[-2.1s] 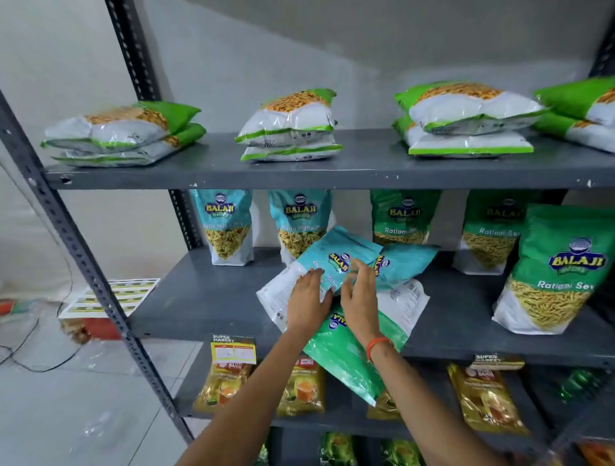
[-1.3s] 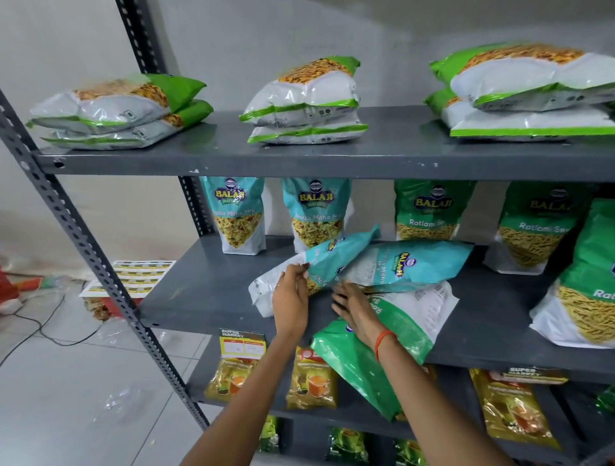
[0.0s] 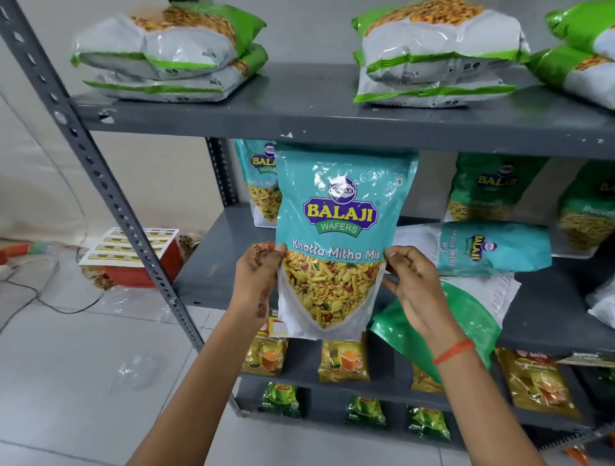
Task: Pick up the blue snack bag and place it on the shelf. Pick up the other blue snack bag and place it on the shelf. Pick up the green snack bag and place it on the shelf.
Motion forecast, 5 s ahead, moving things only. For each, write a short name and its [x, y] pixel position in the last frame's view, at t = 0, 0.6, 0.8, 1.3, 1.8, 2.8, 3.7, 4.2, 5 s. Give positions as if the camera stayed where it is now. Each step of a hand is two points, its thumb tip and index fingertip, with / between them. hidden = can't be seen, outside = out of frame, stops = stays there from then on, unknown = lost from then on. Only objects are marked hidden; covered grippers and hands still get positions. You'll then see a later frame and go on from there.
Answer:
blue Balaji Khatta Mitha Mix snack bag: [336, 240] [239, 217] [234, 216] stops
blue Balaji Khatta Mitha Mix snack bag: [466, 248] [466, 248] [466, 248] [466, 248] [466, 248] [373, 235] [350, 227] [337, 231] [337, 231]
left hand: [278, 246]/[281, 255] [198, 225]/[197, 224] [194, 225]/[192, 228] [241, 243]/[216, 222] [421, 277]/[414, 250] [339, 229]/[340, 232] [311, 231]/[312, 233] [334, 248]/[310, 224] [424, 291]/[426, 288]
right hand: [383, 252]/[379, 254] [278, 229]/[276, 229] [273, 226]/[271, 226] [291, 227]/[290, 214] [455, 286]/[461, 280] [420, 239]/[418, 240] [390, 245]/[390, 246] [402, 240]/[398, 234] [509, 322]/[499, 300]

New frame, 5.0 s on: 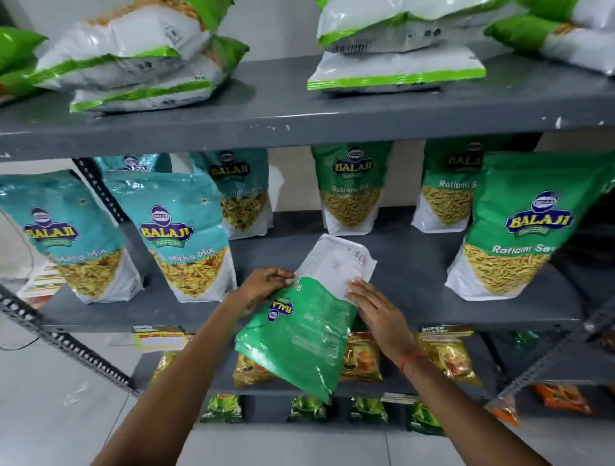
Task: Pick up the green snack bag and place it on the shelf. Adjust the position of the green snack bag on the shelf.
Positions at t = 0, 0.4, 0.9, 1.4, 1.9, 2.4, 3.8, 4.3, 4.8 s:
green Balaji Ratlami Sev snack bag: [309, 312] [330, 241] [353, 241] [344, 235] [336, 231] [334, 231] [334, 231] [334, 232] [372, 234]
left hand: [284, 286]/[290, 282] [294, 246]/[299, 248] [304, 249]/[310, 256] [298, 246]/[303, 253] [300, 241]/[300, 241] [415, 251]/[399, 213] [462, 270]/[439, 239] [317, 264]/[286, 246] [348, 281]/[339, 273]
right hand: [361, 306]/[349, 286] [379, 244]/[372, 244] [405, 254]/[399, 256] [393, 248]/[384, 248] [384, 238]/[376, 235] [449, 230]/[464, 207] [518, 258]/[518, 247] [348, 273]/[359, 261] [370, 282]/[384, 267]

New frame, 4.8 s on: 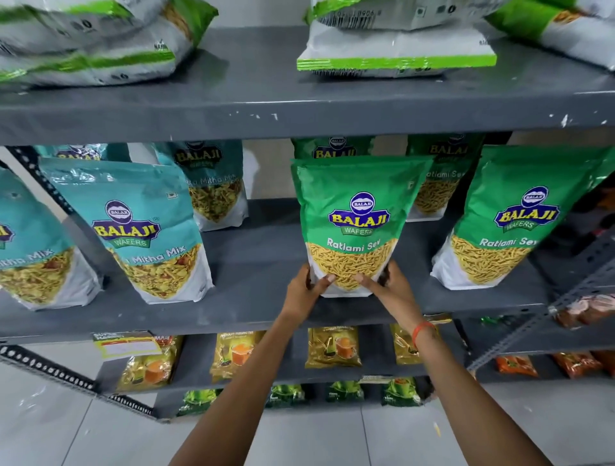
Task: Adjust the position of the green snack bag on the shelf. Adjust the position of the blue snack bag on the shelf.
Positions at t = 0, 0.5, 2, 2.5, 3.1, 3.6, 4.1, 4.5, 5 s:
blue Balaji Khatta Mitha Mix snack bag: [29, 245] [29, 245] [29, 245] [29, 245] [29, 245] [29, 245] [29, 245] [50, 233] [52, 233]
blue Balaji Khatta Mitha Mix snack bag: [140, 234] [140, 234] [177, 227] [190, 232] [184, 232] [193, 230] [185, 231] stops
green Balaji Ratlami Sev snack bag: [356, 227] [352, 228] [367, 235] stops
left hand: [332, 277]/[322, 267] [332, 278]/[321, 267] [162, 287]/[150, 271] [139, 253]/[148, 248] [129, 230]/[135, 228] [175, 293]/[164, 270] [17, 263]/outside [33, 300]/[26, 273] outside
right hand: [354, 278]/[368, 261] [355, 278]/[366, 259] [175, 272]/[200, 258] [219, 243]/[223, 236] [213, 220]/[216, 216] [189, 291]/[218, 260] [53, 271]/[84, 250] [52, 299]/[86, 273] [58, 297]/[96, 269]

